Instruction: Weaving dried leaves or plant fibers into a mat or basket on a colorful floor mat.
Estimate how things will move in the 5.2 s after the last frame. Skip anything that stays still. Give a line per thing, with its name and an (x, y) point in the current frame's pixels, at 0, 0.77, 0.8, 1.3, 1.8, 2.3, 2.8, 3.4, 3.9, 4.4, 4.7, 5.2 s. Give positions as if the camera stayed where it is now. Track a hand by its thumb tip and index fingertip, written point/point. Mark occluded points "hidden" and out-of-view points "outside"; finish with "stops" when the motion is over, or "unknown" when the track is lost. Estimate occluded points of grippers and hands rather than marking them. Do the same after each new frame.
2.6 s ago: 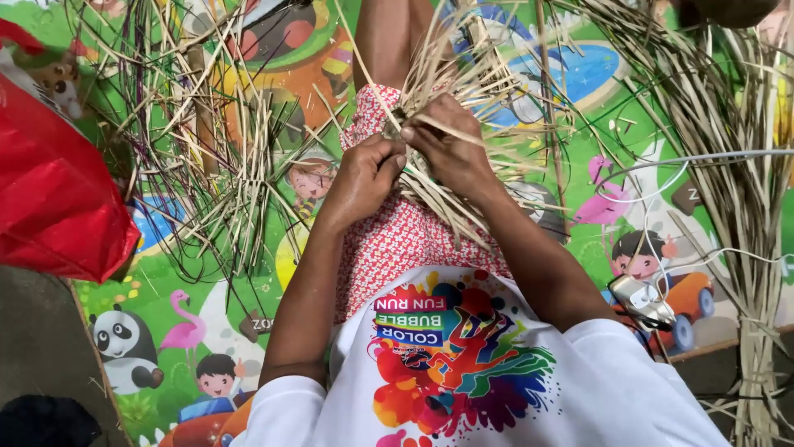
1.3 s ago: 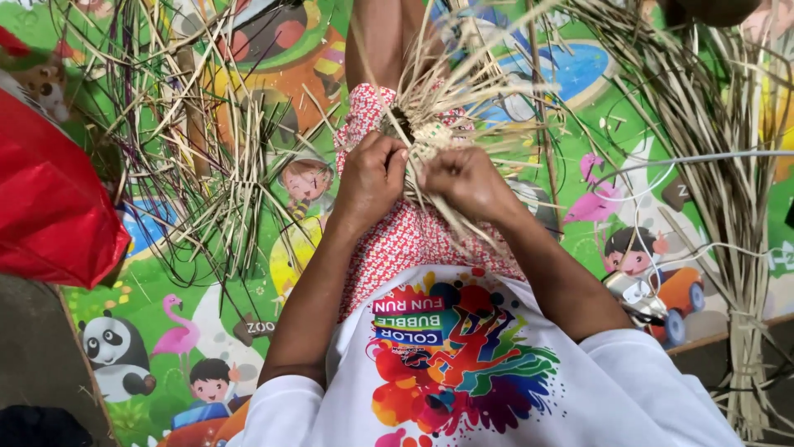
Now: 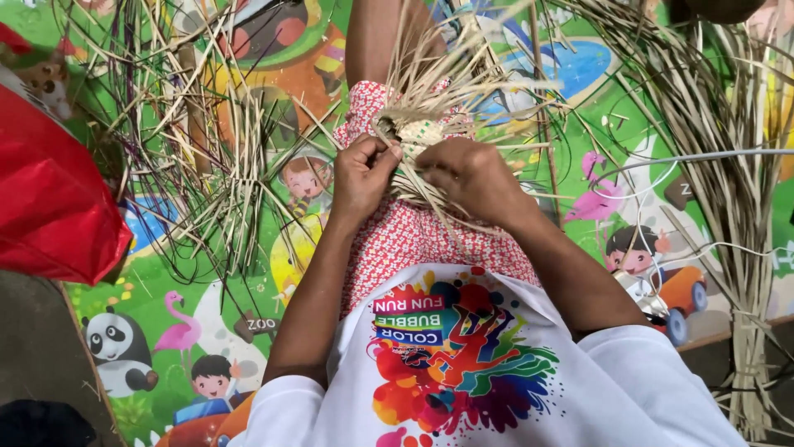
partly woven straw basket: (416, 137) (417, 145) (416, 145) (418, 143) (420, 142) (415, 146) (411, 147) (413, 145) (412, 144) (412, 143) (413, 144) (400, 129)
left hand: (397, 153)/(398, 159) (402, 149)/(401, 162) (400, 146)/(399, 161) (416, 150)/(408, 165) (412, 143)/(404, 157) (302, 79)/(303, 78) (376, 162)/(380, 158) (388, 157)/(382, 152) (384, 166)/(400, 168) (362, 153)/(371, 149) (379, 160)/(383, 160) (387, 140)/(392, 136)
right hand: (423, 176)/(421, 169) (423, 128)/(429, 139) (424, 135)/(434, 144) (409, 174)/(435, 164) (405, 180)/(425, 179) (405, 168)/(413, 183) (405, 170)/(409, 177) (408, 167)/(412, 174) (413, 161)/(411, 174) (410, 184)/(405, 165) (411, 189)/(399, 169) (412, 191)/(422, 189)

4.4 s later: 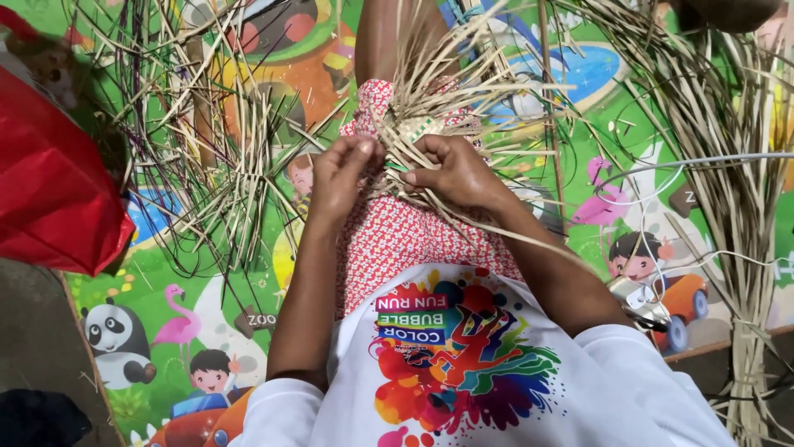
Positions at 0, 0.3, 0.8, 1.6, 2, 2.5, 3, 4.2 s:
partly woven straw basket: (416, 140) (416, 141) (403, 126) (395, 112) (419, 114) (418, 114) (416, 110) (395, 115)
left hand: (365, 149)/(374, 145) (382, 156)/(386, 157) (391, 137)/(395, 133) (387, 103)/(386, 113) (422, 123)/(408, 140) (426, 120)/(411, 135) (415, 110)/(413, 134) (392, 130)/(388, 138)
right hand: (413, 182)/(408, 162) (413, 187)/(402, 166) (414, 189)/(424, 187) (500, 265)/(534, 156) (426, 178)/(459, 96) (454, 166)/(453, 119) (426, 160)/(455, 103) (509, 152)/(571, 82)

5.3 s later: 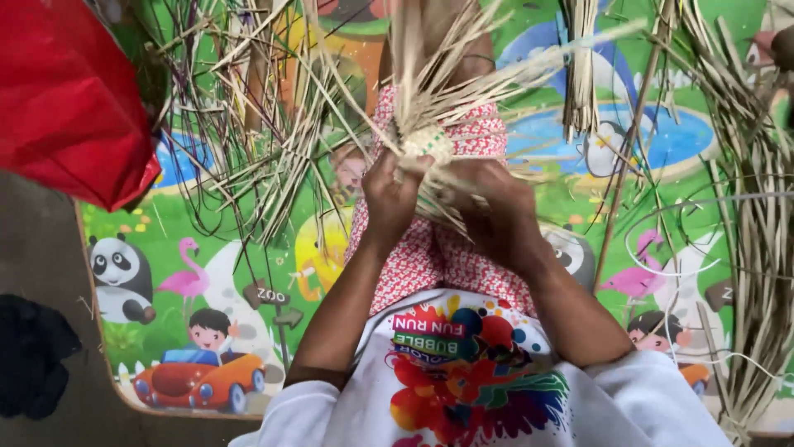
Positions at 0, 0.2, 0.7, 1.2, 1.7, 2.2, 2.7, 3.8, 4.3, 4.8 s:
partly woven straw basket: (426, 151) (419, 152) (423, 154) (427, 157) (422, 157) (422, 158) (431, 157) (416, 161) (413, 167) (412, 169)
left hand: (422, 161)/(419, 156) (426, 161)/(424, 162) (432, 160)/(427, 167) (425, 165)/(426, 169) (430, 167)/(429, 165) (430, 174)/(432, 173) (430, 163)/(434, 167) (388, 159)/(385, 154) (387, 176)/(385, 173) (390, 178)/(390, 179)
right hand: (432, 200)/(439, 173) (430, 139)/(418, 128) (445, 134)/(456, 154) (415, 135)/(427, 137) (433, 119)/(438, 151) (421, 149)/(427, 162) (390, 204)/(378, 200) (385, 226)/(422, 129) (381, 216)/(415, 133) (388, 229)/(413, 161)

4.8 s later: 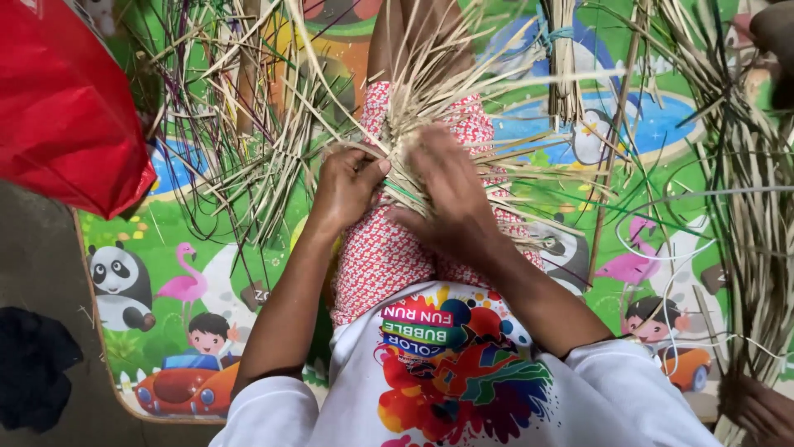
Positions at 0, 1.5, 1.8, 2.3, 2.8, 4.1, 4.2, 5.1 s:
partly woven straw basket: (407, 156) (419, 161) (425, 158) (426, 162) (426, 155) (423, 172) (422, 171) (411, 158)
left hand: (386, 165)/(387, 166) (397, 171)/(404, 173) (393, 167)/(400, 158) (401, 170)/(405, 166) (404, 168)/(409, 166) (412, 180)/(410, 179) (414, 182)/(413, 182) (396, 171)/(391, 171)
right hand: (380, 216)/(405, 148) (396, 147)/(395, 143) (407, 203)/(403, 201) (420, 197)/(414, 200) (419, 183)/(434, 179) (374, 129)/(424, 140) (405, 123)/(417, 121) (401, 198)/(405, 196)

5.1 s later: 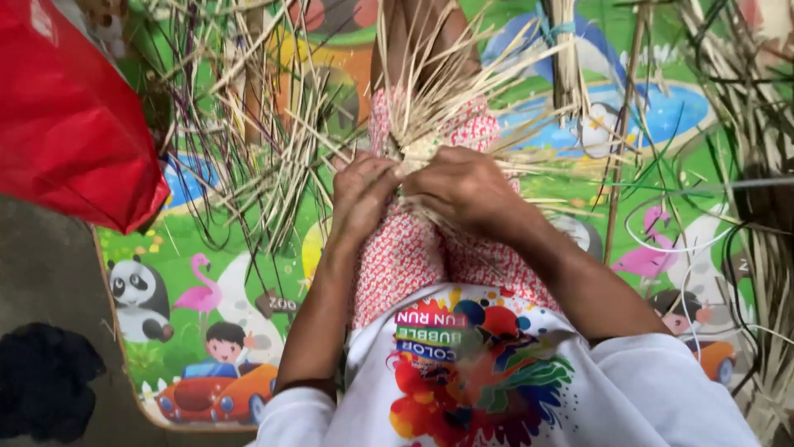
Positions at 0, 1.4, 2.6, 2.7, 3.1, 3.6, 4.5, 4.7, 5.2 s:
left hand: (405, 173)/(400, 173) (414, 165)/(416, 177) (409, 174)/(410, 171) (410, 171)/(409, 169) (376, 169)/(382, 167) (395, 170)/(394, 174) (409, 159)/(407, 157) (406, 161)/(401, 153) (404, 167)/(417, 166)
right hand: (411, 199)/(415, 196) (432, 154)/(456, 170) (429, 177)/(436, 189) (422, 183)/(435, 190) (428, 178)/(432, 187) (427, 171)/(427, 177) (427, 170)/(427, 178) stops

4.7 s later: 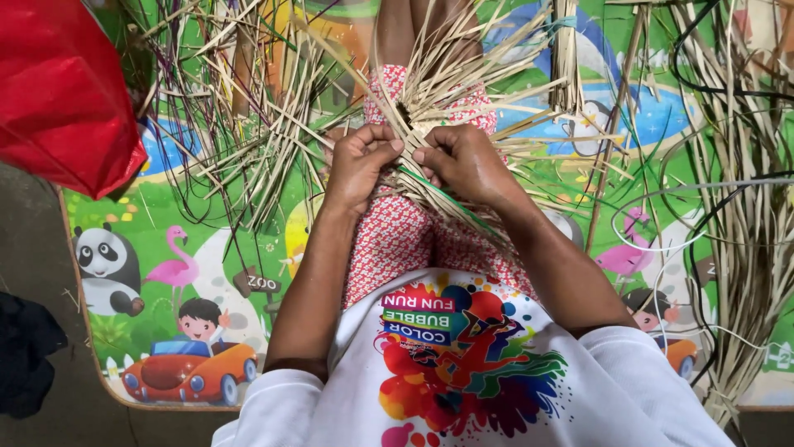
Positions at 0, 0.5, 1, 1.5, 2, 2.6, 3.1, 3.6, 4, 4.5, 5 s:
partly woven straw basket: (422, 140) (425, 136) (419, 137) (428, 136) (433, 138) (439, 137) (424, 141) (420, 146) stops
left hand: (401, 147)/(396, 138) (399, 152)/(413, 152) (396, 152)/(403, 152) (421, 145)/(412, 147) (429, 147)/(413, 167) (431, 144)/(415, 160) (412, 161)/(398, 163) (394, 141)/(389, 137) (394, 153)/(393, 148) (397, 158)/(394, 156) (401, 159)/(400, 159)
right hand: (423, 156)/(424, 164) (425, 157)/(427, 168) (423, 165)/(429, 165) (418, 169)/(429, 169) (444, 104)/(464, 125) (362, 187)/(360, 186) (387, 206)/(439, 107) (390, 195)/(440, 109) (390, 193)/(440, 110) (396, 192)/(438, 112) (394, 206)/(447, 111)

